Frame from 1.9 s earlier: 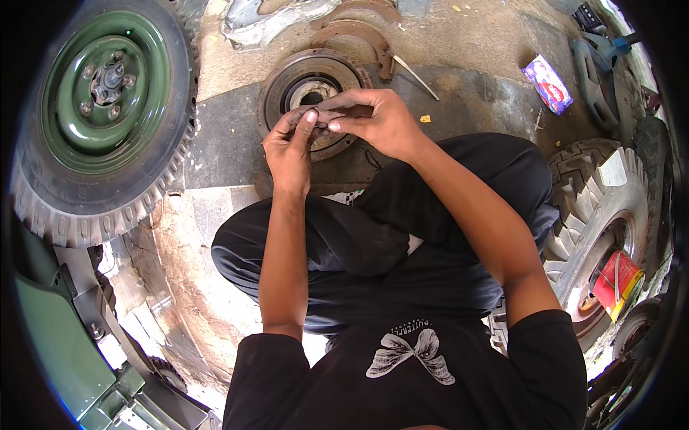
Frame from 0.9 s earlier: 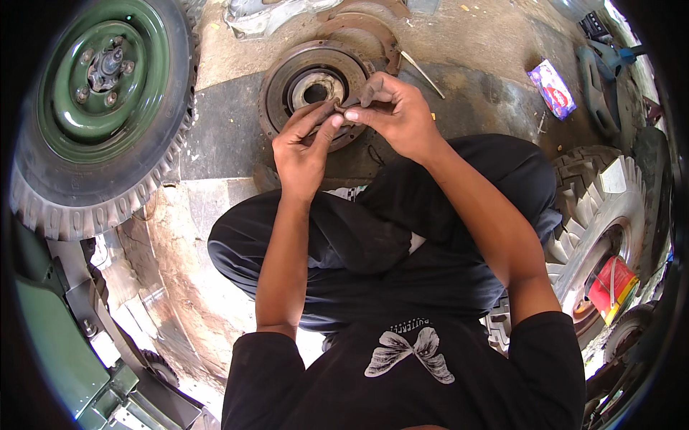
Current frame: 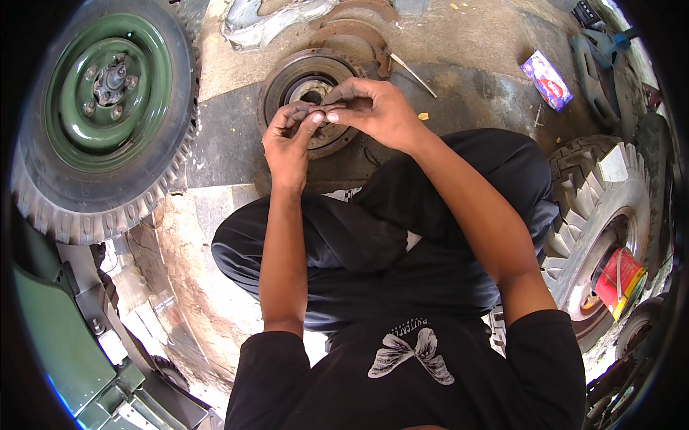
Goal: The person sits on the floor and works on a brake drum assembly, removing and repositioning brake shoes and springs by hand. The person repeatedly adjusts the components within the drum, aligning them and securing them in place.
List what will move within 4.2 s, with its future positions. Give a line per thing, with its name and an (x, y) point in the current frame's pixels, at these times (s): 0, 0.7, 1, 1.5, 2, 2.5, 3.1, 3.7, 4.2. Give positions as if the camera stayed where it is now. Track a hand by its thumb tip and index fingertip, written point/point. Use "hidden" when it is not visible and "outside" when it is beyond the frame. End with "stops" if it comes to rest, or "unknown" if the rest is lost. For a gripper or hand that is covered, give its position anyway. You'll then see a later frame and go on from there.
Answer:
small piece of reddish-brown sandpaper: (322, 109) (320, 112) (319, 107) (332, 107) (334, 101) (375, 87) (372, 81) (372, 76) (371, 89)
left hand: (316, 114)/(311, 105) (308, 112)/(310, 106) (315, 113)/(310, 102) (335, 119)/(327, 104) (336, 113)/(324, 105) (326, 112)/(319, 110) (338, 103)/(323, 90) (333, 103)/(325, 95) (333, 107)/(328, 97)
right hand: (329, 116)/(331, 102) (329, 113)/(330, 101) (328, 116)/(325, 102) (339, 113)/(341, 99) (337, 104)/(333, 102) (370, 93)/(381, 84) (365, 85)/(369, 75) (367, 81)/(373, 70) (364, 94)/(369, 85)

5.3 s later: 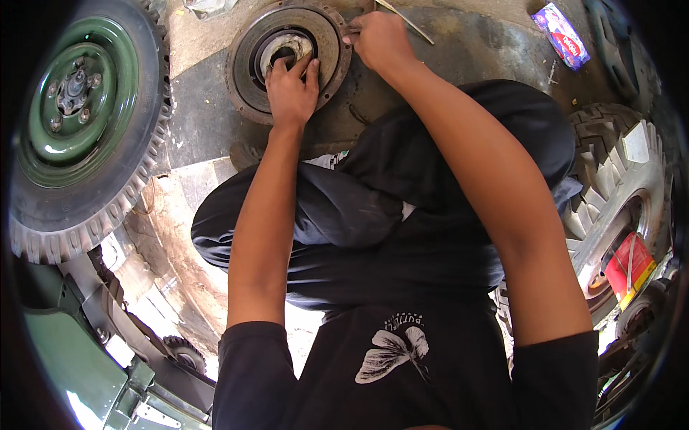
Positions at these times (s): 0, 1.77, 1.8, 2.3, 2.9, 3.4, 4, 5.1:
small piece of reddish-brown sandpaper: (351, 34) (346, 24) (347, 23) (351, 38) (347, 22) (351, 35) (349, 32) outside
left hand: (315, 63)/(308, 55) (309, 70)/(292, 51) (310, 70)/(293, 50) (307, 68)/(296, 52) (309, 67)/(299, 52) (308, 66)/(296, 52) (309, 65)/(295, 51) (300, 42)/(295, 35)
right hand: (341, 35)/(349, 25) (338, 32)/(348, 18) (338, 28)/(348, 15) (339, 40)/(350, 27) (337, 28)/(346, 16) (344, 38)/(350, 27) (344, 34)/(353, 24) outside

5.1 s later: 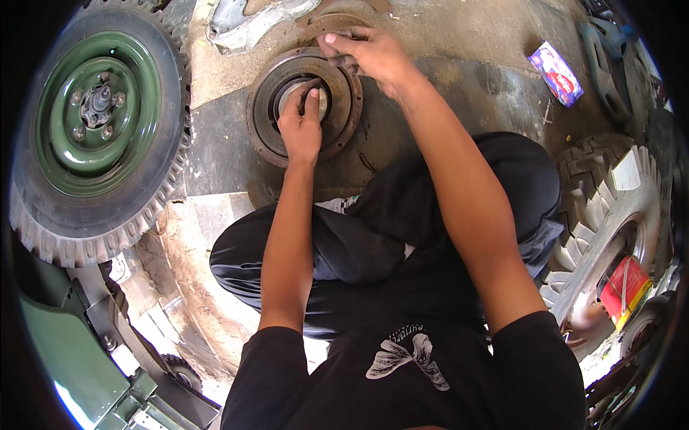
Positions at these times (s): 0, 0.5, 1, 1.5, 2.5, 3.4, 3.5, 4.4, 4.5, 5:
small piece of reddish-brown sandpaper: (328, 45) (309, 71) (347, 64) hidden hidden (318, 98) (305, 117) (305, 134) (305, 132) (308, 137)
long metal bolt: (411, 72) (411, 72) (411, 72) (411, 72) (411, 72) (411, 72) (411, 72) (433, 39) (440, 34) (454, 55)
left hand: (316, 91)/(312, 83) (303, 83)/(303, 74) (307, 94)/(301, 93) (322, 105)/(313, 95) (311, 106)/(307, 95) (295, 126)/(297, 113) (302, 131)/(304, 117) (289, 136)/(295, 130) (288, 136)/(292, 126) (304, 136)/(305, 124)
right hand: (322, 38)/(326, 46) (307, 68)/(310, 70) (342, 66)/(343, 56) (341, 120)/(358, 79) (347, 120)/(360, 85) (326, 88)/(325, 91) (313, 109)/(314, 110) (422, 55)/(439, 48) (409, 51)/(430, 36) (381, 46)/(392, 49)

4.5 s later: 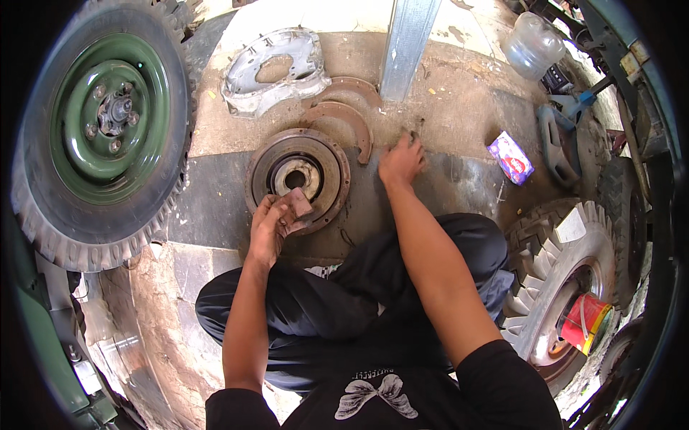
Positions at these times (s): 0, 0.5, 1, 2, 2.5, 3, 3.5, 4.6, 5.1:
small piece of reddish-brown sandpaper: (297, 204) (297, 209) (268, 192) (331, 142) (356, 159) (348, 183) (348, 186) (310, 196) (311, 192)
rusty curved brake shoe: (346, 112) (342, 112) (292, 147) (305, 165) (302, 177) (278, 175) (270, 191) (284, 216) (284, 214)
long metal bolt: (418, 131) (426, 150) stops
left hand: (283, 205)/(286, 197) (295, 207)/(296, 197) (262, 191)/(265, 184) (282, 181)/(266, 164) (303, 199)/(285, 177) (270, 189)/(277, 193) (288, 198)/(266, 199) (283, 204)/(301, 206) (281, 202)/(293, 210)
right hand: (389, 143)/(408, 130) (366, 136)/(374, 139) (336, 161)/(341, 157) (336, 142)/(336, 140) (351, 159)/(357, 153) (350, 172)/(349, 165) (340, 185)/(340, 175) (319, 210)/(303, 198) (319, 205)/(309, 190)

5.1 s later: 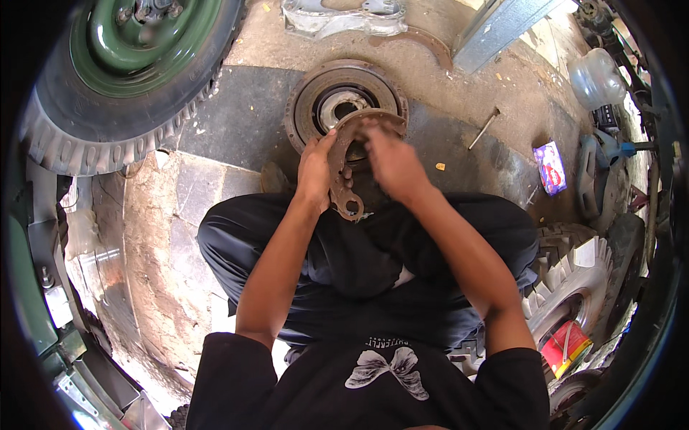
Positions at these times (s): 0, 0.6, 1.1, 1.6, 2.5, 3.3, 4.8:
small piece of reddish-brown sandpaper: (364, 130) (340, 150) (335, 156) (336, 162) (351, 143) (357, 136) (353, 153)
rusty curved brake shoe: (340, 143) (344, 131) (342, 130) (339, 129) (321, 121) stops
left hand: (330, 131)/(337, 143) (324, 133)/(332, 145) (323, 125)/(332, 134) (322, 123)/(335, 134) (325, 121)/(316, 121) (348, 138)/(325, 123) (344, 135)/(322, 119)
right hand: (369, 146)/(362, 127) (354, 171)/(341, 150) (351, 174)/(343, 155) (347, 181)/(338, 169) (366, 143)/(362, 126) (369, 132)/(367, 124) (354, 143)/(351, 139)

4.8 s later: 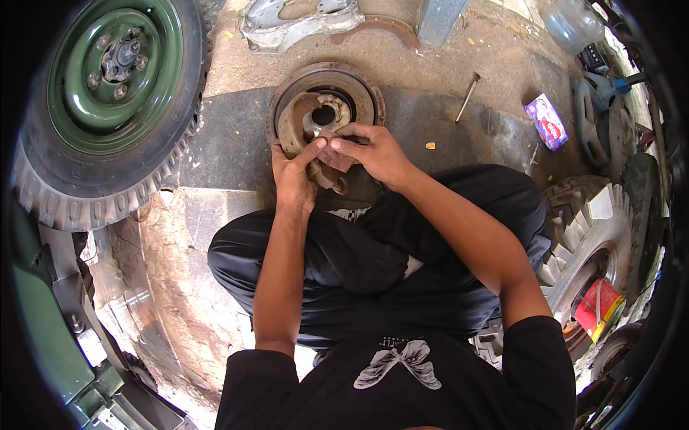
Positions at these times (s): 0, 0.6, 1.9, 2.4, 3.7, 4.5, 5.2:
small piece of reddish-brown sandpaper: (335, 154) (335, 154) (345, 134) (343, 139) (344, 136) (338, 134) (332, 142)
rusty curved brake shoe: (293, 129) (293, 128) (326, 151) (327, 153) (326, 153) (319, 152) (319, 156)
left hand: (321, 139)/(299, 128) (320, 141)/(297, 129) (308, 142)/(330, 147) (311, 144)/(328, 153) (313, 140)/(325, 147) (304, 141)/(322, 142) (305, 141)/(317, 140)
right hand: (332, 144)/(331, 140) (332, 144)/(331, 138) (342, 134)/(342, 126) (341, 134)/(347, 126) (344, 129)/(348, 120) (335, 135)/(341, 125) (328, 146)/(333, 136)

